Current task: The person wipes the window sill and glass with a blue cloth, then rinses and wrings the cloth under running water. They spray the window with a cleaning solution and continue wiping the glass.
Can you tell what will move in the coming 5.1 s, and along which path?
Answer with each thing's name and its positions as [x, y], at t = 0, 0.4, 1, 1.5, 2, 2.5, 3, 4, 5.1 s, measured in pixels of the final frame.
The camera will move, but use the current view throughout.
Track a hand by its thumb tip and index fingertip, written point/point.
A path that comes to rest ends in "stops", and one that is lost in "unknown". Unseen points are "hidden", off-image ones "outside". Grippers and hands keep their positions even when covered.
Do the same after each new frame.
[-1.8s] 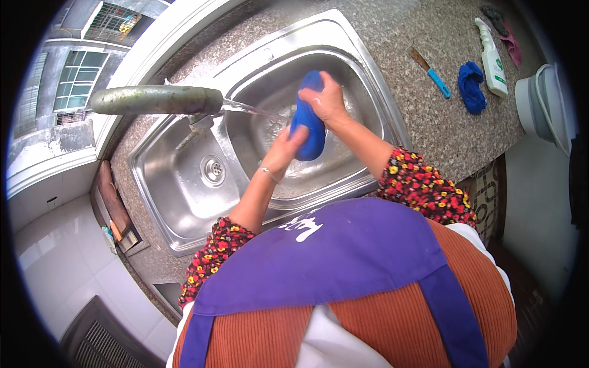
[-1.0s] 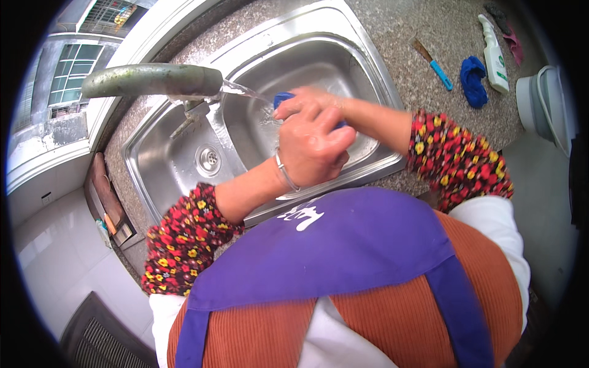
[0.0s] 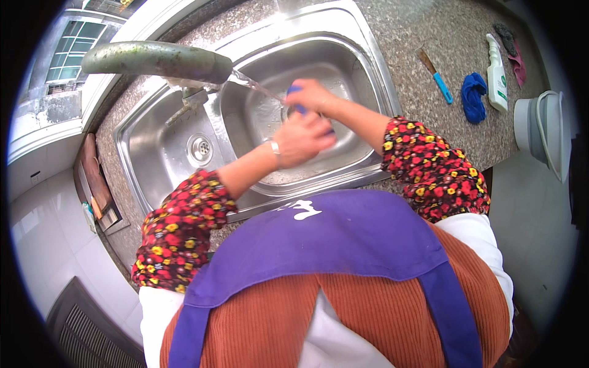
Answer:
large blue cloth: [296, 99] [280, 102] [277, 89] [268, 94] [275, 98] [262, 111] [263, 109] [278, 102] [300, 118]
left hand: [316, 141]/[323, 134] [255, 115]/[253, 95] [248, 72]/[264, 62] [221, 80]/[233, 71] [248, 116]/[248, 89] [225, 97]/[239, 79] [227, 89]/[235, 80] [194, 96]/[209, 89] [251, 115]/[250, 110]
right hand: [286, 98]/[289, 96] [296, 77]/[285, 69] [292, 69]/[281, 65] [290, 65]/[279, 64] [304, 54]/[284, 57] [310, 106]/[312, 101] [292, 90]/[276, 94] [340, 60]/[334, 56] [318, 97]/[314, 72]

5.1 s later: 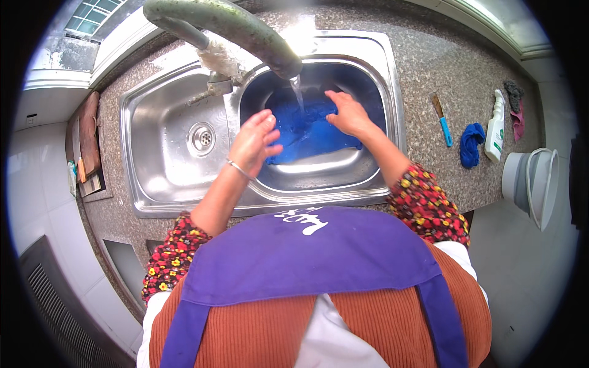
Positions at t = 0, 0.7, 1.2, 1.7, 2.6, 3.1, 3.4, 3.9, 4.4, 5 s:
large blue cloth: [308, 132] [295, 143] [267, 132] [306, 125] [302, 130] [282, 137] [310, 146] [321, 136] [311, 128] [317, 136]
left hand: [269, 116]/[266, 112] [291, 122]/[304, 122] [265, 108]/[283, 129] [279, 120]/[282, 133] [282, 132]/[278, 135] [277, 114]/[299, 127] [309, 127]/[322, 132] [313, 121]/[336, 134] [288, 107]/[314, 122] [349, 173]/[350, 167]
right hand: [330, 115]/[332, 91] [287, 108]/[294, 108] [262, 156]/[269, 151] [324, 110]/[333, 107] [322, 122]/[329, 104] [286, 155]/[283, 146] [319, 106]/[311, 104] [325, 96]/[318, 87] [319, 103]/[333, 99] [324, 129]/[320, 127]

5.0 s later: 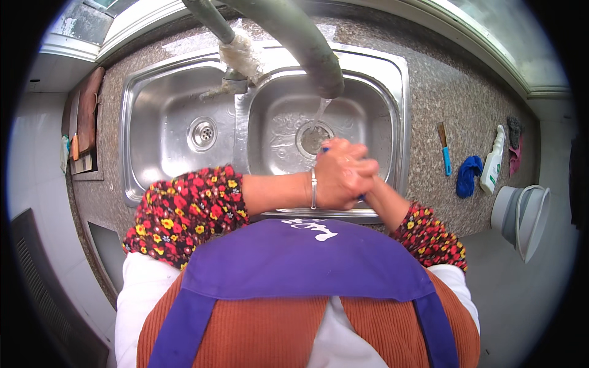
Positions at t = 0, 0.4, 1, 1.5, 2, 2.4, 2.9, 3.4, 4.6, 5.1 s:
large blue cloth: [326, 150] [333, 168] [357, 181] [347, 204] [379, 204] [376, 213] [405, 177] [399, 180] [394, 175] [394, 175]
white spray bottle: [492, 165] [492, 165] [492, 165] [492, 165] [492, 165] [492, 165] [492, 165] [492, 165] [504, 140] [498, 143]
wooden chair: hidden hidden hidden [409, 321] [409, 321] [409, 321] [400, 294] [399, 310] hidden hidden
metal faucet handle: [215, 93] [215, 93] [223, 78] [229, 83] [229, 83] [229, 83] [229, 83] [229, 83] hidden hidden
left hand: [352, 191]/[355, 186] [347, 213]/[347, 205] [238, 78]/[233, 72] [331, 177]/[331, 163] [387, 272]/[396, 255] [427, 162]/[407, 159] [407, 192]/[418, 172] [427, 157]/[424, 142] [495, 148]/[497, 136] [461, 158]/[463, 144]
right hand: [332, 144]/[328, 141] [315, 168]/[319, 162] [371, 154]/[381, 157] [382, 182]/[378, 166] [345, 205]/[345, 191] [358, 262]/[368, 251] [374, 330]/[377, 333] [373, 330]/[374, 328] [419, 287]/[417, 287] [448, 254]/[447, 251]

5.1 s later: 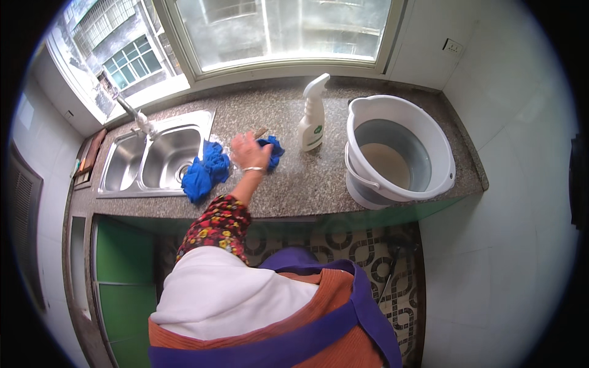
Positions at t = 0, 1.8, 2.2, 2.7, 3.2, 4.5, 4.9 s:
large blue cloth: [206, 172] [206, 172] [206, 172] [206, 172] [206, 172] [254, 153] [243, 154]
long-handled window squeegee: [380, 289] [380, 289] [384, 274] [380, 260] [431, 278] hidden hidden
left hand: [268, 148]/[249, 133] [363, 255]/[364, 255] [346, 259]/[348, 257] [352, 257]/[355, 255] [346, 262]/[347, 260] [227, 139]/[229, 141] [325, 135]/[310, 114]
right hand: [367, 280]/[367, 278] [357, 311]/[358, 310] [367, 297]/[372, 295] [364, 291]/[365, 291] [399, 321]/[400, 321] [419, 220]/[424, 223] [420, 221]/[427, 217]

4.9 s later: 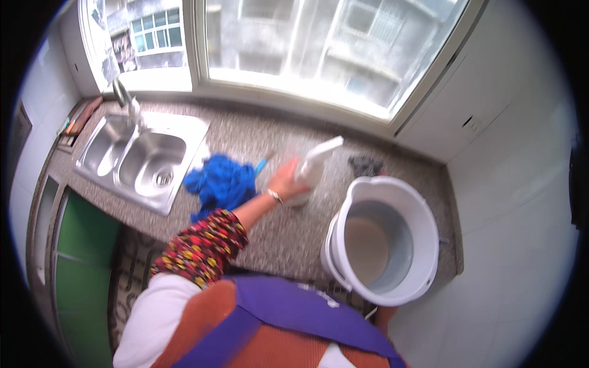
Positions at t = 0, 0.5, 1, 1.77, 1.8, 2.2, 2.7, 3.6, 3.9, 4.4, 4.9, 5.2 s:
white spray bottle: [307, 175] [298, 157] [249, 145] [320, 12] [334, 5] outside hidden [243, 114] [262, 149] [313, 173] [410, 159] [471, 148]
left hand: [309, 188]/[301, 159] [282, 187]/[277, 159] [229, 196]/[229, 157] [211, 208]/[207, 188] [211, 208]/[207, 188] [212, 204]/[208, 185] [208, 201]/[205, 184] [205, 205]/[202, 187] [203, 205]/[201, 187] [201, 206]/[198, 187] [199, 206]/[197, 187] [194, 205]/[194, 186]
right hand: [383, 293]/[392, 290] [289, 231]/[332, 203] [234, 106]/[259, 87] outside outside unknown

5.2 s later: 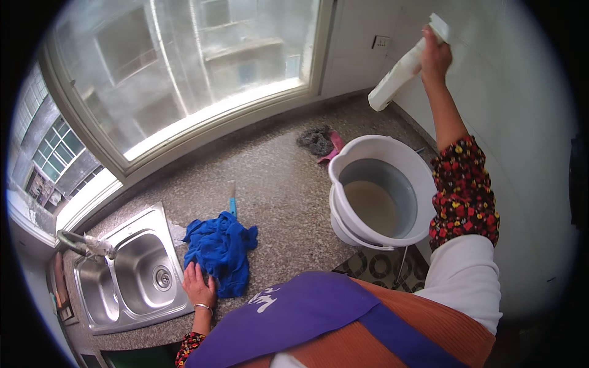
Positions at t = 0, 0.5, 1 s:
large blue cloth: [220, 251] [220, 251] [209, 236]
white spray bottle: [403, 72] [385, 124] [390, 127]
left hand: [210, 279]/[196, 265] [207, 283]/[194, 267] [193, 238]/[194, 235]
right hand: [425, 29]/[426, 32] [389, 108]/[397, 105] [415, 131]/[415, 126]

